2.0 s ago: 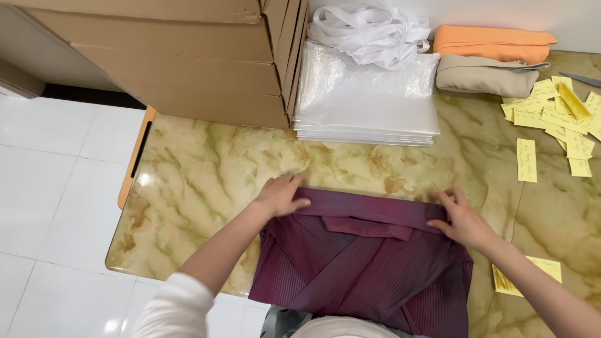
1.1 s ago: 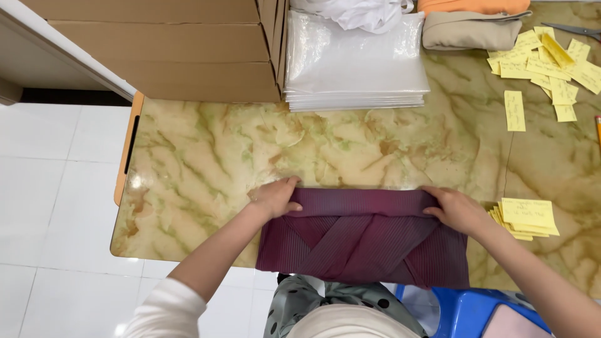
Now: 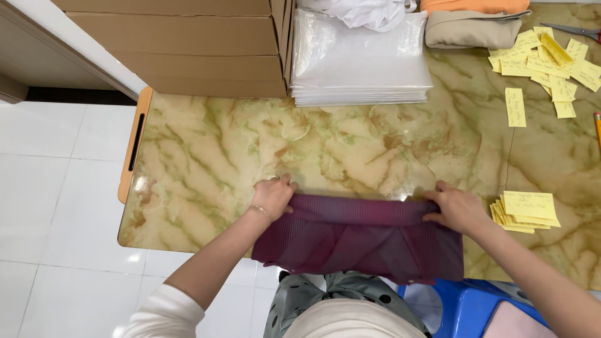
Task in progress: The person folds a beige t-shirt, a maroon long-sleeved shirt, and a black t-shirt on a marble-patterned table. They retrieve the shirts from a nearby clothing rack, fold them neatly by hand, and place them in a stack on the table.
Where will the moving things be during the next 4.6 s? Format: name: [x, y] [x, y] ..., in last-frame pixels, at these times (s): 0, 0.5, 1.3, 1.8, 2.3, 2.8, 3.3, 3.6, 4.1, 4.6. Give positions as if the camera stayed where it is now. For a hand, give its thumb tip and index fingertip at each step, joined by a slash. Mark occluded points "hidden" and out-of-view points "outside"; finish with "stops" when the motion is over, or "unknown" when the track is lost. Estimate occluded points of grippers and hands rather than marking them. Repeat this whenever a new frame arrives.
maroon long-sleeved shirt: [359, 237] [357, 240] [356, 235] [356, 234] [355, 211] [356, 216] [355, 233] [352, 227] [350, 221] [368, 218]
left hand: [289, 212]/[290, 189] [290, 224]/[282, 205] [283, 221]/[281, 206] [291, 207]/[290, 190] [292, 205]/[286, 190] [292, 213]/[296, 187] [333, 247]/[319, 222] [352, 247]/[348, 210] [268, 220]/[252, 204] [332, 211]/[318, 196]
right hand: [426, 221]/[423, 197] [427, 239]/[431, 219] [424, 225]/[428, 202] [418, 215]/[415, 194] [418, 205]/[424, 185] [415, 220]/[411, 193] [392, 241]/[408, 241] [348, 246]/[349, 219] [414, 228]/[427, 203] [380, 219]/[363, 210]

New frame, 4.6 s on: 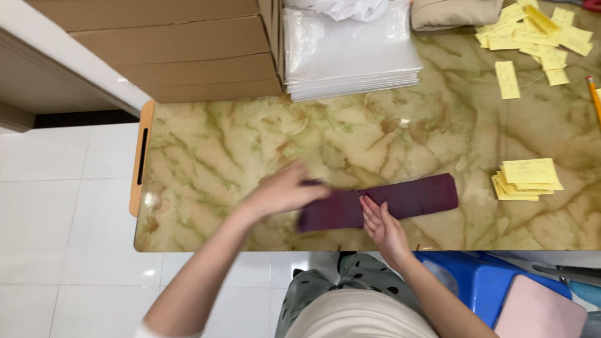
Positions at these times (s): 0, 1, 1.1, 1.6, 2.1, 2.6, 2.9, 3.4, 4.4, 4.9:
maroon long-sleeved shirt: [371, 205] [393, 199] [392, 201] [393, 202] [424, 138] outside [434, 14] outside outside outside
left hand: [335, 198]/[320, 187] [407, 216]/[436, 200] [406, 227]/[436, 202] [381, 194]/[354, 170] [408, 115]/[391, 114] outside outside outside [372, 141]/[389, 139] [448, 198]/[458, 194]
right hand: [384, 205]/[366, 199] [465, 218]/[469, 214] [463, 196]/[467, 185] [426, 187]/[458, 188] [488, 119]/[484, 119] outside outside/[477, 2] outside [545, 218]/[522, 197] outside/[599, 311]

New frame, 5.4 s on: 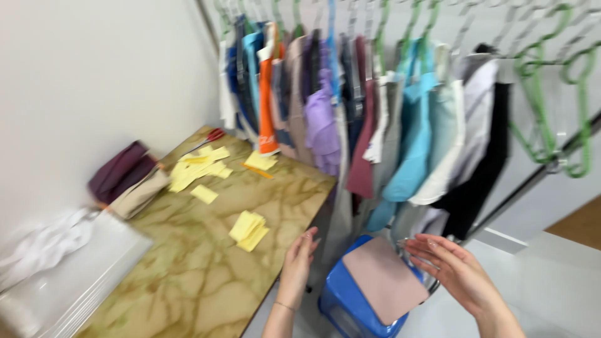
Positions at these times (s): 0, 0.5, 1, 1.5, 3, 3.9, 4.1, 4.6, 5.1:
black printed t-shirt: [481, 174] [481, 174] [472, 150] [517, 226] [477, 250] [505, 301] [541, 321] outside [415, 314]
silver metal hanger: hidden [508, 46] [513, 56] [565, 102] [512, 90] [528, 111] [528, 111] [528, 111] hidden
left hand: [308, 237]/[316, 230] [441, 191]/[440, 188] [467, 174]/[474, 166] [575, 168]/[549, 178] [496, 205]/[480, 219] [522, 279]/[511, 272] [489, 293]/[488, 254] outside/[487, 320] outside/[362, 314]
right hand: [432, 245]/[415, 240] [539, 126]/[527, 119] [500, 72]/[504, 71] [537, 139]/[539, 131] [512, 69]/[513, 73] [579, 277]/[580, 272] outside outside [444, 298]/[440, 299]

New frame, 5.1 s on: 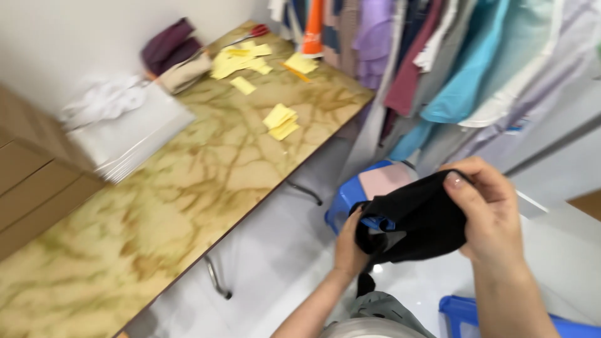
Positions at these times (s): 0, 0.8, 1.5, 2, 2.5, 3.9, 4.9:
black printed t-shirt: [413, 223] [230, 299] [201, 311] [224, 269] [181, 168] [234, 204] [234, 204]
left hand: [365, 234]/[366, 211] [136, 324]/[102, 313] outside outside outside [191, 310]/[185, 324] [136, 284]/[127, 302]
right hand: [452, 177]/[448, 178] [333, 227]/[354, 205] [367, 177]/[355, 163] [359, 146]/[346, 130] [270, 36]/[264, 36] [306, 178]/[319, 171] [163, 207]/[148, 203]

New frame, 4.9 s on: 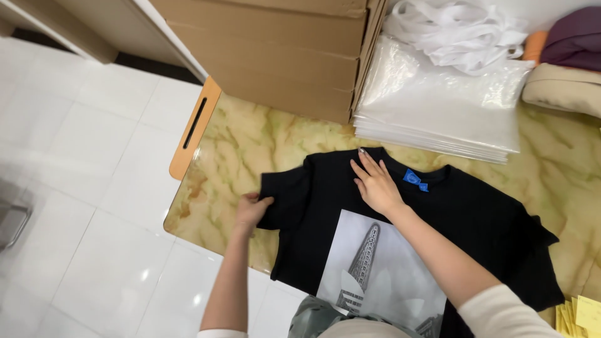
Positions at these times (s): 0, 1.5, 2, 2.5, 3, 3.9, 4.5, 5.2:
black printed t-shirt: [399, 244] [400, 239] [398, 239] [389, 236] [395, 238] [388, 263] [391, 262] [388, 274]
left hand: [275, 198]/[259, 195] [355, 223]/[361, 224] [354, 230]/[361, 229] [302, 170]/[296, 169] [321, 154]/[315, 153] [315, 197]/[296, 202] [328, 193]/[323, 175] [316, 219]/[314, 202]
right hand: [355, 180]/[350, 160] [593, 260]/outside [504, 238]/[513, 244] [524, 224]/[533, 222] [529, 204]/[540, 207] [492, 243]/[528, 264] [488, 244]/[503, 216] [485, 278]/[497, 252]

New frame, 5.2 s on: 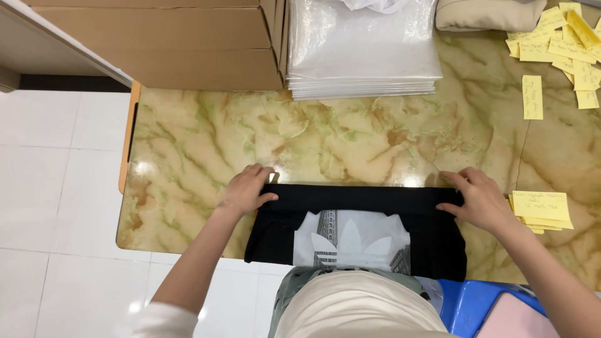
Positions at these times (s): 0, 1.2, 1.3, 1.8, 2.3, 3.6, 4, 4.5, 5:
black printed t-shirt: [357, 228] [353, 216] [353, 222] [354, 224] [352, 230] [350, 225] [351, 238] [358, 224] [357, 229]
left hand: [276, 196]/[271, 181] [264, 180]/[257, 165] [261, 193]/[261, 175] [269, 198]/[265, 177] [271, 207]/[257, 208] [271, 190]/[264, 175] [269, 210]/[264, 198] [270, 229]/[267, 213] [285, 235]/[273, 214]
right hand: [439, 205]/[445, 179] [441, 180]/[443, 166] [449, 194]/[439, 176] [429, 199]/[437, 184] [433, 223]/[451, 225] [436, 191]/[438, 180] [434, 229]/[447, 208] [453, 232]/[450, 202] [422, 227]/[428, 202]

